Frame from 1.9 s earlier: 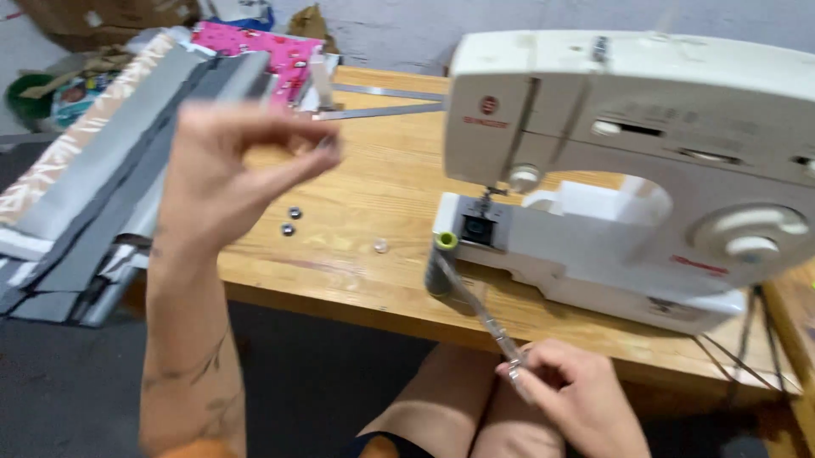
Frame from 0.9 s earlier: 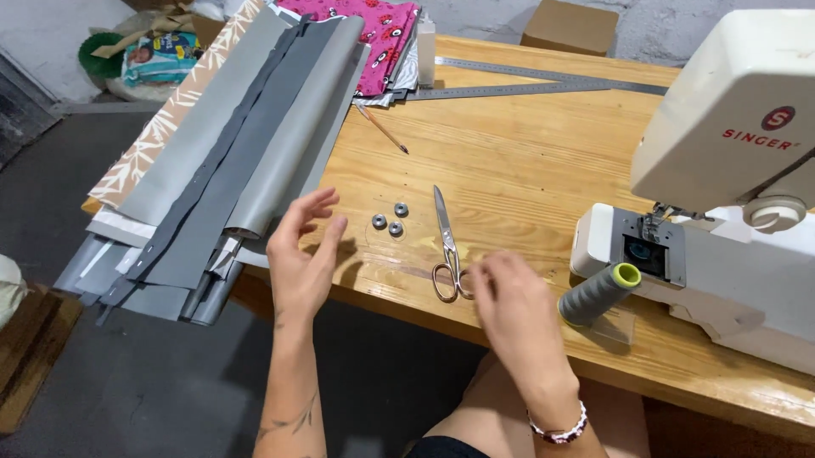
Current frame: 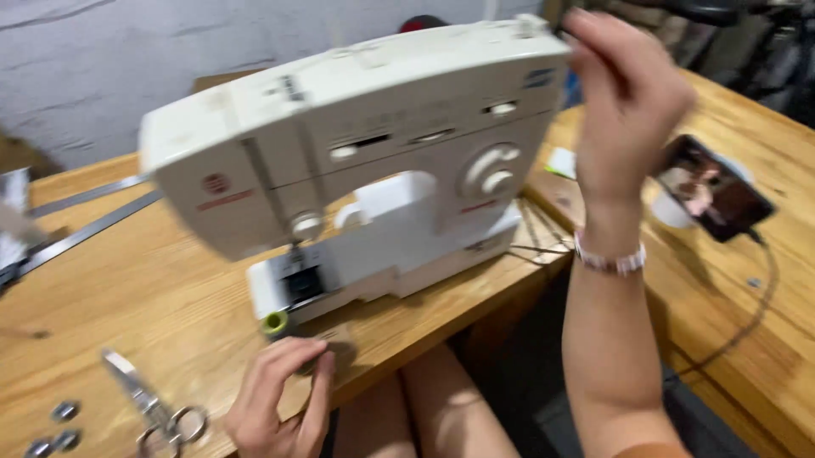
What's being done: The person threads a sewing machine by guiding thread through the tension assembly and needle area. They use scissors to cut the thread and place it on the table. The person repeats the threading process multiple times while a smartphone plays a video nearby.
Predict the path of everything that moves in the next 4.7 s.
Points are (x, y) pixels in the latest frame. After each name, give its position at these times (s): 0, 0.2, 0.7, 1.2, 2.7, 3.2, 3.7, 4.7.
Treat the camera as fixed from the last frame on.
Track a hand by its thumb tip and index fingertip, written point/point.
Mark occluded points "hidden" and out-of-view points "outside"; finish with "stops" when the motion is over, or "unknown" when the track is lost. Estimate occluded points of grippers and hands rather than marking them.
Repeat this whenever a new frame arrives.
clear plastic bobbin: hidden hidden (513, 19) hidden hidden (549, 20) stops
strand of gray thread: hidden hidden hidden hidden (398, 270) (435, 186) (477, 52) (464, 47)
left hand: (329, 351)/(321, 345) (372, 335)/(371, 327) (377, 346)/(370, 323) (355, 362)/(348, 337) (348, 298)/(338, 239) (426, 181)/(423, 188) (375, 83)/(362, 88) (374, 65)/(365, 78)
right hand: (571, 41)/(566, 29) outside (522, 10)/(563, 23) (458, 166)/(469, 154) (417, 259)/(413, 262) (455, 212)/(447, 184) (592, 24)/(587, 22) (561, 19)/(553, 16)

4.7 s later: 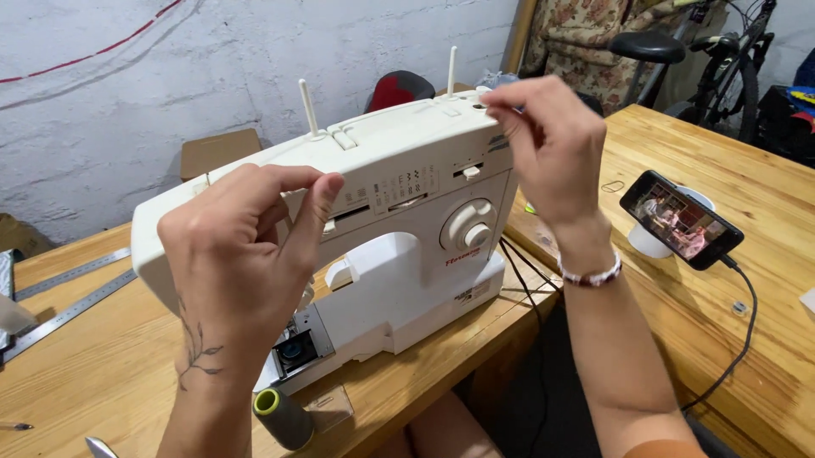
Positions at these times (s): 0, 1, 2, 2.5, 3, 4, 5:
strand of gray thread: (410, 140) (391, 146) (401, 148) (405, 147) (408, 149) (412, 142) (396, 168)
left hand: (329, 174)/(322, 185) (321, 173)/(313, 188) (331, 180)/(323, 192) (330, 185)/(323, 196) (335, 187)/(328, 200) (347, 189)/(354, 204) (346, 203)/(367, 214)
right hand: (494, 100)/(485, 99) (477, 78)/(468, 82) (485, 66)/(488, 73) (496, 72)/(508, 72) (521, 110)/(535, 112) (499, 159)/(512, 164) (272, 449)/(294, 389)

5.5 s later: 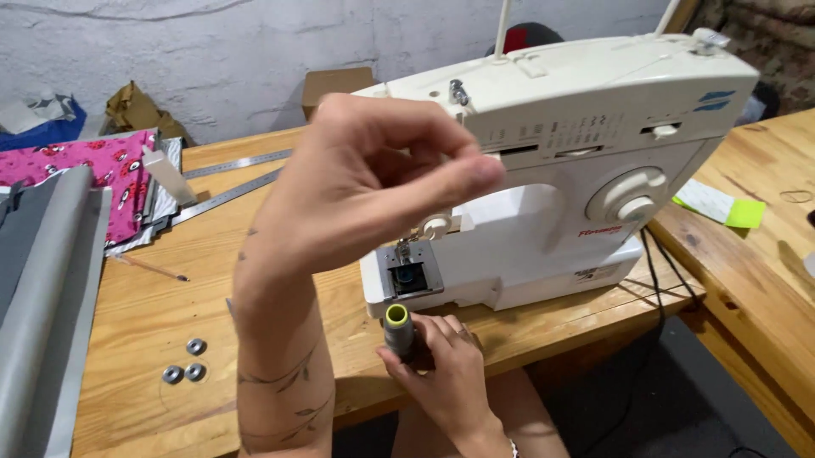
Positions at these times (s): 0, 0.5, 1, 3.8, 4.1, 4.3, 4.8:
strand of gray thread: (601, 114) (567, 134) (533, 154) (353, 91) (382, 75) (439, 82) (631, 94)
left hand: (497, 165)/(485, 189) (450, 123)/(468, 151) (512, 129)/(518, 162) unknown
right hand: (382, 350)/(409, 319) (540, 228)/(586, 196) (548, 193)/(544, 166) outside outside outside outside/(812, 37)

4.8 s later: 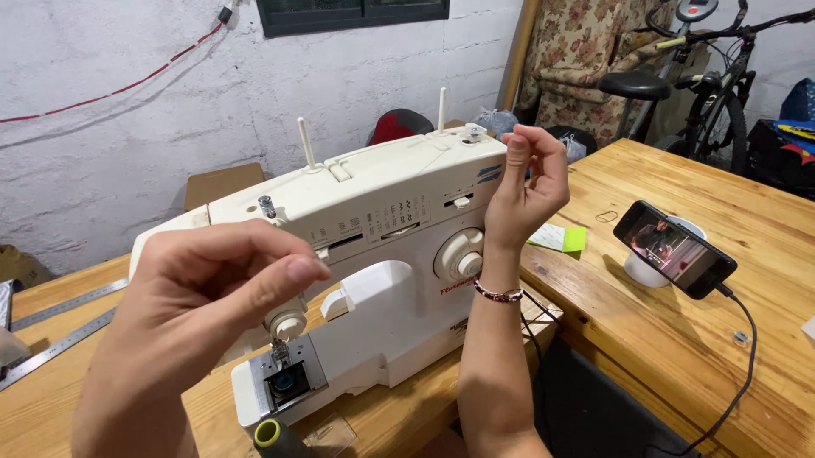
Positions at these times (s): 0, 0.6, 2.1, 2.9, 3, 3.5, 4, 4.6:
strand of gray thread: (397, 191) (388, 195) (346, 189) (349, 185) (350, 186) (349, 185) (349, 189) (384, 178)
left hand: (314, 267)/(324, 286) (301, 271)/(308, 288) (145, 215)/(187, 255) (155, 220)/(190, 256) (154, 219)/(191, 254) (154, 221)/(188, 256) (177, 221)/(201, 263) (254, 200)/(279, 240)
right hand: (521, 136)/(517, 130) (496, 150)/(490, 151) (529, 150)/(514, 146) (531, 151)/(517, 144) (532, 151)/(519, 147) (531, 151)/(518, 134) stops

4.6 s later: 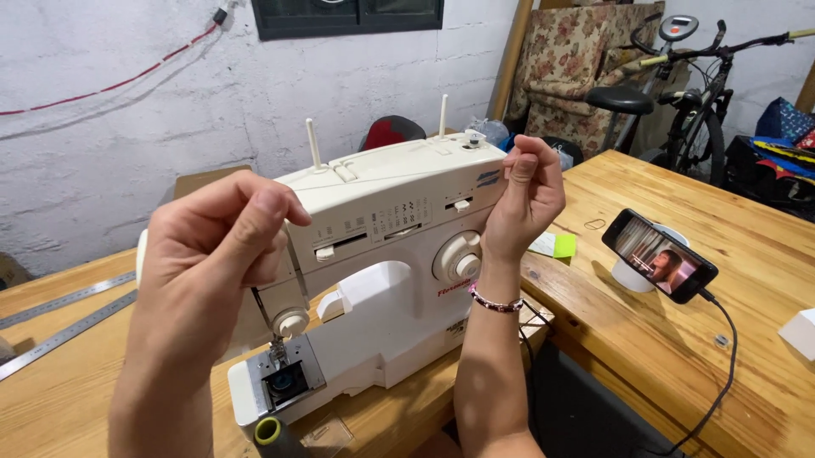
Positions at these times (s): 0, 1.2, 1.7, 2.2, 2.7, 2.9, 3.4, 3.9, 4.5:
strand of gray thread: (395, 177) (416, 187) (415, 187) (415, 189) (411, 187) stops
left hand: (277, 192)/(297, 232) (336, 218)/(347, 261) (338, 221)/(348, 264) (342, 222)/(349, 262) (334, 220)/(344, 252) (331, 221)/(338, 249) (333, 226)/(336, 250) (338, 234)/(332, 257) (340, 238)/(333, 260)

